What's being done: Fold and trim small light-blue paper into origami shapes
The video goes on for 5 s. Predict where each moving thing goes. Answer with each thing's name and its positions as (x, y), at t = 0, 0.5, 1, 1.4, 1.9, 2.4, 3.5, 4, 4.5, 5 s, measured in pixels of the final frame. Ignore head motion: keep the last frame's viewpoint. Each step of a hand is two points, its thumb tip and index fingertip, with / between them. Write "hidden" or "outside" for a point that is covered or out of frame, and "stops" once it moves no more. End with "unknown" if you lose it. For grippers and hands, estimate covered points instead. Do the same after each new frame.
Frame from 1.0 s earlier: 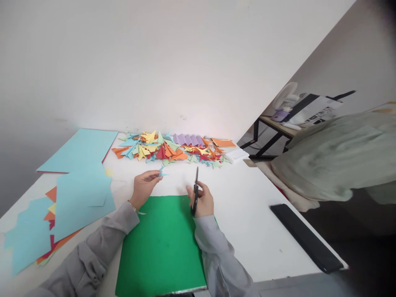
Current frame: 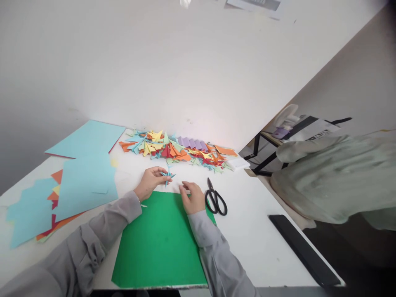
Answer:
left hand: (172, 177)/(167, 173) (176, 182)/(171, 179) (176, 182)/(172, 177) (173, 183)/(174, 179) (175, 182)/(175, 182) (175, 182)/(173, 178) stops
right hand: (183, 186)/(182, 182) (177, 179)/(175, 178) (178, 180)/(176, 181) (176, 181)/(174, 182) (176, 181)/(175, 183) (176, 183)/(174, 183) (176, 185)/(173, 186) (174, 184)/(174, 189) (179, 183)/(177, 185) (175, 182)/(175, 186)

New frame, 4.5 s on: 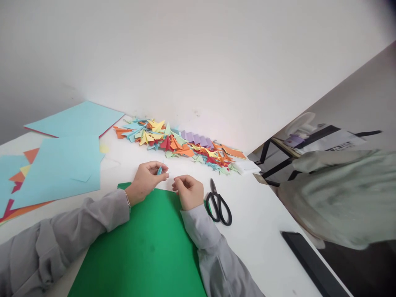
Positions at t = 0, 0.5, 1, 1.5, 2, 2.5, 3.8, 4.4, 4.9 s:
small light-blue origami piece: (160, 171) (162, 174) (162, 174) (162, 174) (161, 173) (161, 172) (163, 178) stops
right hand: (176, 178)/(173, 181) (170, 177)/(170, 181) (170, 177)/(170, 181) (169, 177)/(169, 182) (169, 178)/(168, 178) (169, 179)/(169, 177) (174, 180)/(170, 181) (170, 184)/(167, 178) (175, 176)/(171, 182)

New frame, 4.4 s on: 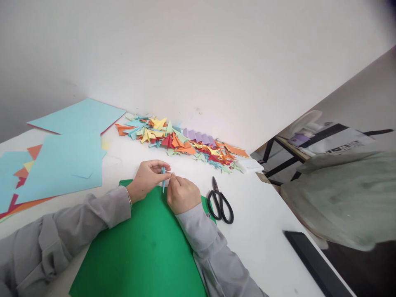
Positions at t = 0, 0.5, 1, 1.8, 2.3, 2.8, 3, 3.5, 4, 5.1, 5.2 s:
right hand: (171, 181)/(169, 176) (176, 173)/(172, 179) (173, 174)/(172, 180) stops

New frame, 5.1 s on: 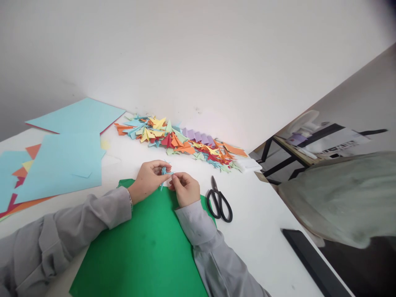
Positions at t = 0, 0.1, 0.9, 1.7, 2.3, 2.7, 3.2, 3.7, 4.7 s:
small light-blue origami piece: (165, 173) (165, 172) (183, 164) (179, 185) (173, 174) (171, 177) (171, 181) (168, 183) (166, 184)
left hand: (171, 175)/(170, 168) (172, 175)/(171, 165) (172, 168)/(169, 149) (181, 184)/(177, 178) (175, 174)/(174, 160) (177, 178)/(177, 173) (177, 177)/(173, 175) stops
right hand: (172, 175)/(171, 177) (173, 175)/(171, 178) (189, 169)/(191, 167) (180, 176)/(177, 170) (181, 174)/(179, 166) (174, 175)/(173, 171) (173, 177)/(175, 174) (172, 179)/(175, 178) (174, 179)/(174, 180)

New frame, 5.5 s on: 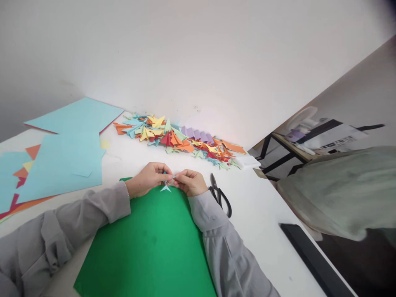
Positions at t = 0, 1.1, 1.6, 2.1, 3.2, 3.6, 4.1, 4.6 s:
right hand: (174, 175)/(177, 176) (175, 176)/(176, 175) (175, 176)/(175, 175) (173, 176)/(176, 176) (174, 174)/(181, 170) (175, 174)/(182, 168) (175, 173)/(178, 169) (173, 173)/(174, 176)

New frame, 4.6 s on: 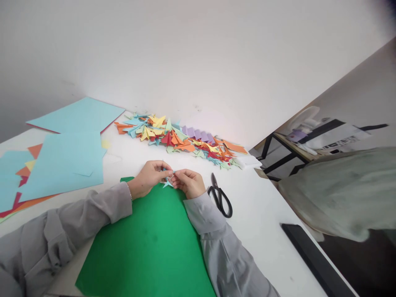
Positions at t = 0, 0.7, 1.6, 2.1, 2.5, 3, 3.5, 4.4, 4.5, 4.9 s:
right hand: (174, 172)/(175, 175) (174, 171)/(175, 173) (178, 172)/(175, 174) (177, 175)/(172, 176) (176, 176)/(171, 174) (179, 171)/(177, 167) (175, 173)/(175, 174) stops

